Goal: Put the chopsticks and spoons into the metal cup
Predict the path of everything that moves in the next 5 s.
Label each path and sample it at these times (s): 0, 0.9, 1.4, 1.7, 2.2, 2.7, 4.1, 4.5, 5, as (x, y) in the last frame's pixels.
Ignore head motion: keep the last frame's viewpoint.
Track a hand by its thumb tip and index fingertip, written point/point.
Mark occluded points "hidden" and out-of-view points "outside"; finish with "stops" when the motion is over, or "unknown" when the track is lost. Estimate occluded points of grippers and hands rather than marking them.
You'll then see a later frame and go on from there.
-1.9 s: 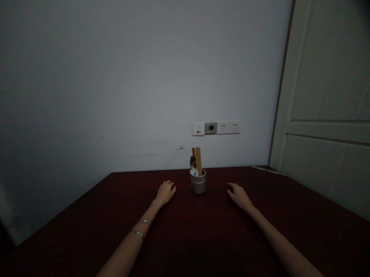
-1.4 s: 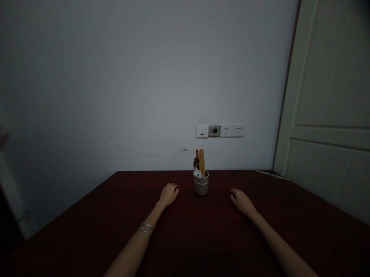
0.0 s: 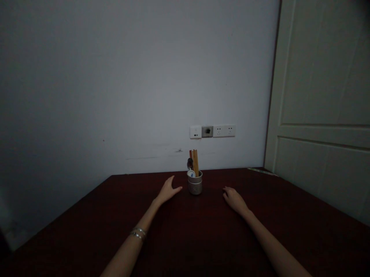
metal cup: (195, 184) (196, 183) (196, 183) (196, 183) (181, 178) hidden (107, 201) stops
white ceramic spoon: (191, 174) (191, 174) (191, 174) (191, 175) (175, 168) hidden (104, 191) stops
left hand: (181, 188)/(175, 177) (200, 181)/(191, 172) (200, 181)/(192, 173) (199, 180)/(191, 173) (183, 174)/(176, 169) unknown

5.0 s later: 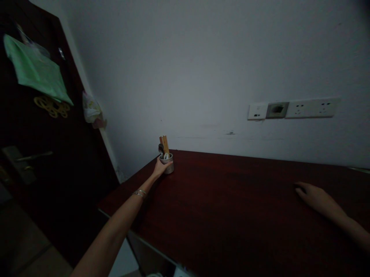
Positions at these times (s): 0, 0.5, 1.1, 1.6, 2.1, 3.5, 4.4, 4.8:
small metal spoon: hidden hidden hidden hidden (161, 149) (161, 149) (168, 137) (185, 140)
left hand: (171, 162)/(163, 156) (171, 164)/(163, 157) (163, 170)/(157, 161) (153, 154)/(155, 153) (155, 150)/(154, 147) (159, 148)/(159, 148) (162, 129)/(161, 130) (160, 134)/(158, 134)
right hand: (296, 188)/(294, 185) (296, 188)/(293, 186) (297, 190)/(293, 189) (238, 159)/(237, 157) (181, 141)/(179, 140) (180, 148)/(176, 148) (172, 144)/(170, 141) (186, 145)/(185, 144)

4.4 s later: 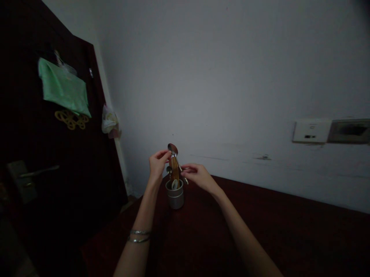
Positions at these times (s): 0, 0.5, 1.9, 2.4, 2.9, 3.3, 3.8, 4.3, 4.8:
small metal spoon: (178, 163) (200, 164) (207, 186) stops
long metal spoon: (169, 173) (169, 173) (170, 176) (170, 176) (171, 175) (170, 174) (167, 170) (173, 164) (180, 170)
left hand: (171, 152)/(170, 151) (168, 156)/(167, 155) (169, 168)/(169, 169) (168, 169)/(170, 171) (169, 169)/(170, 171) (168, 167)/(170, 168) (164, 158)/(166, 157) (164, 148)/(165, 145) (172, 148)/(174, 148)
right hand: (182, 174)/(180, 168) (201, 172)/(201, 170) (211, 193)/(210, 192) (212, 192)/(212, 192) (212, 191)/(212, 192) (212, 191)/(212, 191) (212, 188)/(213, 188) (197, 168)/(195, 164) (181, 174)/(180, 171)

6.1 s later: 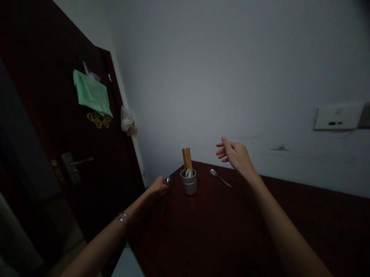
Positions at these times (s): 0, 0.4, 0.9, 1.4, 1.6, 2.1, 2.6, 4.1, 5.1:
white ceramic spoon: (188, 174) (188, 174) (188, 174) (188, 174) (188, 174) (189, 173) (189, 172) (207, 201) (207, 209)
right hand: (223, 138)/(215, 147) (231, 144)/(225, 154) (244, 170)/(236, 175) (245, 174)/(240, 179) (245, 174)/(241, 179) (243, 176)/(241, 179) (243, 176)/(242, 179) (217, 195)/(216, 196) (215, 202)/(215, 202)

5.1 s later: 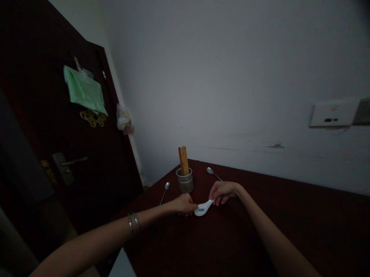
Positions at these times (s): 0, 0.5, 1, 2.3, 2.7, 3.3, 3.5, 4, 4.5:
reddish-brown chopstick: hidden (180, 159) hidden (222, 161) (219, 173) (216, 187) (216, 187) (213, 184) (213, 184)
reddish-brown chopstick: hidden (181, 159) hidden (224, 162) (241, 182) stops
left hand: (199, 208)/(192, 216) (181, 152)/(179, 153) unknown
right hand: (211, 201)/(211, 201) (213, 195)/(216, 197) (223, 184)/(225, 186) (221, 162)/(220, 165) (237, 179)/(240, 181) (239, 182)/(241, 182) (237, 181)/(240, 183) (245, 173)/(245, 177) (245, 174)/(245, 177)

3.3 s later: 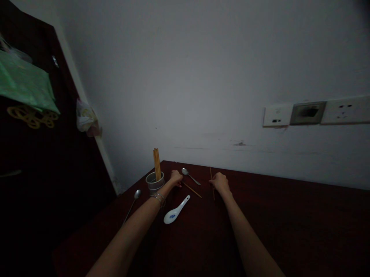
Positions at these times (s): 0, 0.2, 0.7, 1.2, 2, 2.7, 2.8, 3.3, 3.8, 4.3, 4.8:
light wooden chopstick: hidden hidden hidden hidden (152, 162) (128, 151) (129, 158) (128, 209) (117, 221) (108, 230) (108, 228)
light wooden chopstick: hidden hidden hidden hidden (155, 162) (135, 150) (136, 157) (135, 207) (153, 234) (153, 237) (151, 234)
left hand: (185, 179)/(181, 176) (184, 179)/(177, 174) (177, 154)/(176, 148) (158, 155)/(154, 153) (154, 155)/(154, 155) (130, 135)/(130, 136) (129, 139)/(130, 140) (135, 177)/(135, 179) unknown
right hand: (211, 182)/(213, 181) (209, 181)/(212, 182) (215, 172)/(215, 176) (216, 172)/(216, 175) (215, 174)/(215, 176) (211, 154)/(211, 155) (201, 149)/(200, 150) (129, 202)/(129, 206) (149, 236)/(150, 230) (149, 234)/(150, 230) (167, 187)/(166, 191)

